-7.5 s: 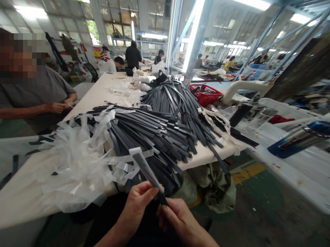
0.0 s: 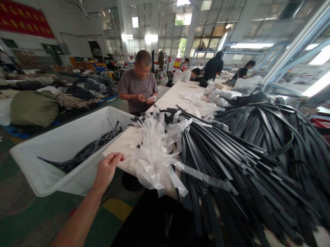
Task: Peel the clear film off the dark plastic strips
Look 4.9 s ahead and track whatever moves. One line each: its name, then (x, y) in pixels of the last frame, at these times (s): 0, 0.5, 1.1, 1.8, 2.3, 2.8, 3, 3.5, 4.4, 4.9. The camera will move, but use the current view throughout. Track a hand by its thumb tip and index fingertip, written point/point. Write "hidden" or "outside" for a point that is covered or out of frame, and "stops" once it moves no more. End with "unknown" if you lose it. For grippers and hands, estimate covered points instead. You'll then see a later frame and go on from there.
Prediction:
clear film sleeve: hidden hidden hidden (193, 181) (196, 198) (203, 193) (216, 201) (234, 189) (237, 233) (216, 185)
dark plastic strip: hidden hidden hidden hidden hidden (249, 180) (265, 192) (263, 202) (260, 227) outside
left hand: (120, 153)/(120, 157) outside (188, 196)/(196, 202) (198, 213)/(196, 209) (200, 204)/(195, 206) (207, 203)/(203, 199) (227, 215)/(222, 213) (250, 201)/(249, 201) outside (230, 198)/(223, 197)

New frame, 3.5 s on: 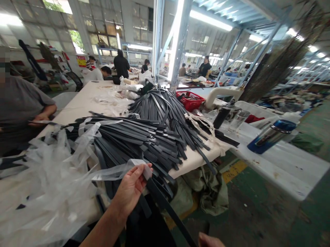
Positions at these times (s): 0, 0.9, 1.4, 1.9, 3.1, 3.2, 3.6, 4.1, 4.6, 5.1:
clear film sleeve: (135, 165) (141, 197) (117, 175) (118, 179) hidden hidden hidden (119, 176) (126, 177) (141, 108)
dark plastic strip: (156, 158) (149, 180) (147, 209) (148, 207) (143, 215) (143, 214) (140, 215) (135, 216) (138, 208) (150, 157)
left hand: (145, 165)/(146, 166) (152, 214)/(156, 208) (127, 177)/(128, 179) (131, 185)/(133, 184) unknown

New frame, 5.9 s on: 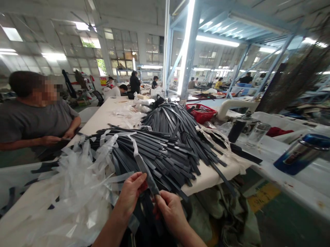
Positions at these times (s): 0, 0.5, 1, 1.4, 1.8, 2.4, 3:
clear film sleeve: (141, 163) (142, 158) (134, 160) (133, 172) (138, 176) (135, 173) (139, 179)
dark plastic strip: (153, 189) (153, 184) (146, 185) (144, 188) (144, 189) (144, 190) (148, 189)
left hand: (148, 175)/(147, 177) (145, 181)/(149, 185) (145, 176)/(145, 175) (141, 178)/(144, 176) (143, 179)/(145, 179) (142, 181)/(144, 178) (143, 182)/(145, 180)
right hand: (154, 194)/(154, 204) (152, 188)/(152, 198) unknown

